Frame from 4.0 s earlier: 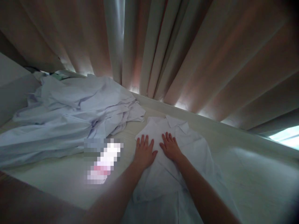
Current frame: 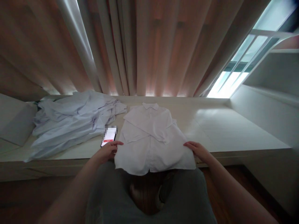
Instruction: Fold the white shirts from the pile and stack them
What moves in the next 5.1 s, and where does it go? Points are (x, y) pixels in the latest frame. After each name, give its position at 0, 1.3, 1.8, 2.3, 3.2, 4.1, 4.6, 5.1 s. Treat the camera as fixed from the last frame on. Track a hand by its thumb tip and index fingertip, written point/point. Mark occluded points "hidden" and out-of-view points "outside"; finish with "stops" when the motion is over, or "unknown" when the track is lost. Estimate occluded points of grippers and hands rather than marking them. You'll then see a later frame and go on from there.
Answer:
white collared shirt: (151, 138) (151, 128) (150, 124) (151, 126) stops
left hand: (120, 150)/(123, 144) (127, 118)/(126, 120) (125, 105)/(124, 106) (129, 108)/(128, 107) (139, 110)/(138, 105) (142, 127)/(140, 122) (145, 126)/(142, 120) unknown
right hand: (187, 146)/(183, 144) (171, 118)/(171, 121) (174, 107)/(173, 109) (170, 109)/(170, 110) (159, 111)/(160, 107) (155, 127)/(156, 121) (151, 126)/(152, 120) (151, 125)/(152, 120)

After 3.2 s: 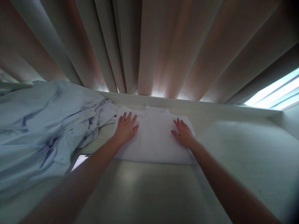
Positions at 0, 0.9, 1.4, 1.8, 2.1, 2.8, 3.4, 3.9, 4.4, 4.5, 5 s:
white collared shirt: (154, 136) (154, 136) (154, 136) (154, 136) (154, 136) (154, 136) (154, 144) (154, 154) (150, 157) (146, 162) (128, 165)
left hand: (137, 127)/(136, 116) (140, 168)/(137, 151) (146, 167)/(142, 150) unknown
right hand: (173, 131)/(175, 121) (163, 166)/(166, 151) (157, 170)/(160, 152) (157, 161)/(160, 147) (177, 168)/(179, 154) (194, 179)/(196, 165) unknown

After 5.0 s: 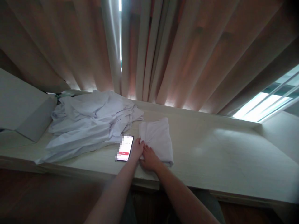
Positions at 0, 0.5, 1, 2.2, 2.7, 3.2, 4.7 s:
white collared shirt: (156, 141) (163, 143) (163, 143) (163, 143) (163, 143) (163, 143) (168, 150)
left hand: (142, 142)/(141, 138) (150, 152)/(150, 143) (154, 156)/(153, 147) (156, 137)/(156, 134) (162, 148)/(163, 141) (165, 144)/(164, 137) (142, 160)/(152, 153)
right hand: (140, 161)/(140, 146) (160, 151)/(161, 143) (163, 157)/(164, 148) (171, 156)/(170, 147) (171, 149)/(171, 140) (171, 142)/(173, 134) (190, 168)/(181, 157)

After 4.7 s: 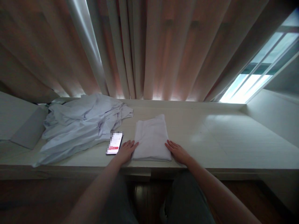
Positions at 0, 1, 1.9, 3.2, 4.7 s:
white collared shirt: (152, 139) (154, 140) (154, 140) (155, 141) (155, 145)
left hand: (130, 151)/(138, 144) (136, 136)/(138, 138) (142, 136)/(141, 131) (153, 145)/(152, 136) (145, 153)/(144, 143)
right hand: (174, 152)/(166, 144) (172, 140)/(168, 140) (169, 135)/(170, 138) (160, 143)/(161, 134) (167, 143)/(170, 136)

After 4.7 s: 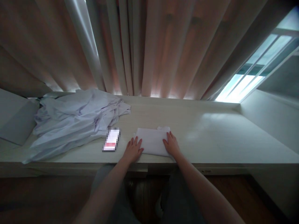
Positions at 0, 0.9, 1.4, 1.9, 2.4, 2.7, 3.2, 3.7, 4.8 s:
white collared shirt: (153, 141) (170, 123) (180, 113) (184, 109) (186, 113) stops
crumpled white shirt: (70, 136) (70, 136) (70, 136) (70, 136) (70, 136) (70, 136) (70, 136) (82, 132) (146, 108)
left hand: (143, 149)/(141, 140) (143, 146)/(141, 140) (142, 147)/(141, 140) (142, 148)/(141, 142) (143, 146)/(142, 138) (143, 148)/(141, 140) (142, 149)/(140, 142) (88, 125)/(84, 117) (152, 87)/(154, 84)
right hand: (165, 140)/(167, 133) (171, 132)/(174, 128) (180, 121)/(185, 119) (185, 115)/(189, 115) (175, 128)/(178, 125) (164, 140)/(164, 135) (160, 144)/(162, 137) unknown

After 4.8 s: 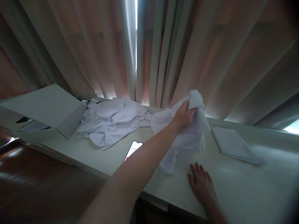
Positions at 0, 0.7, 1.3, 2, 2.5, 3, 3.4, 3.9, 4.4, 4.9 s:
crumpled white shirt: (181, 129) (191, 153) (189, 158) (191, 166) (193, 173) (198, 170) (196, 167) (193, 164) (203, 156) (196, 165)
left hand: (197, 107)/(200, 103) (187, 172)/(183, 171) (188, 160)/(187, 156) (188, 172)/(189, 169) (178, 151)/(181, 150) (168, 158)/(169, 154) (157, 139)/(157, 136) (155, 134)/(154, 132) (163, 117)/(162, 116) (160, 126)/(159, 124)
right hand: (190, 176)/(192, 166) (193, 179)/(190, 168) (202, 175)/(207, 161) (218, 164)/(208, 158) (211, 163)/(202, 158) (246, 153)/(235, 155) (249, 155)/(248, 146) (246, 154)/(248, 159) (283, 132)/(283, 129) (260, 150)/(250, 143)

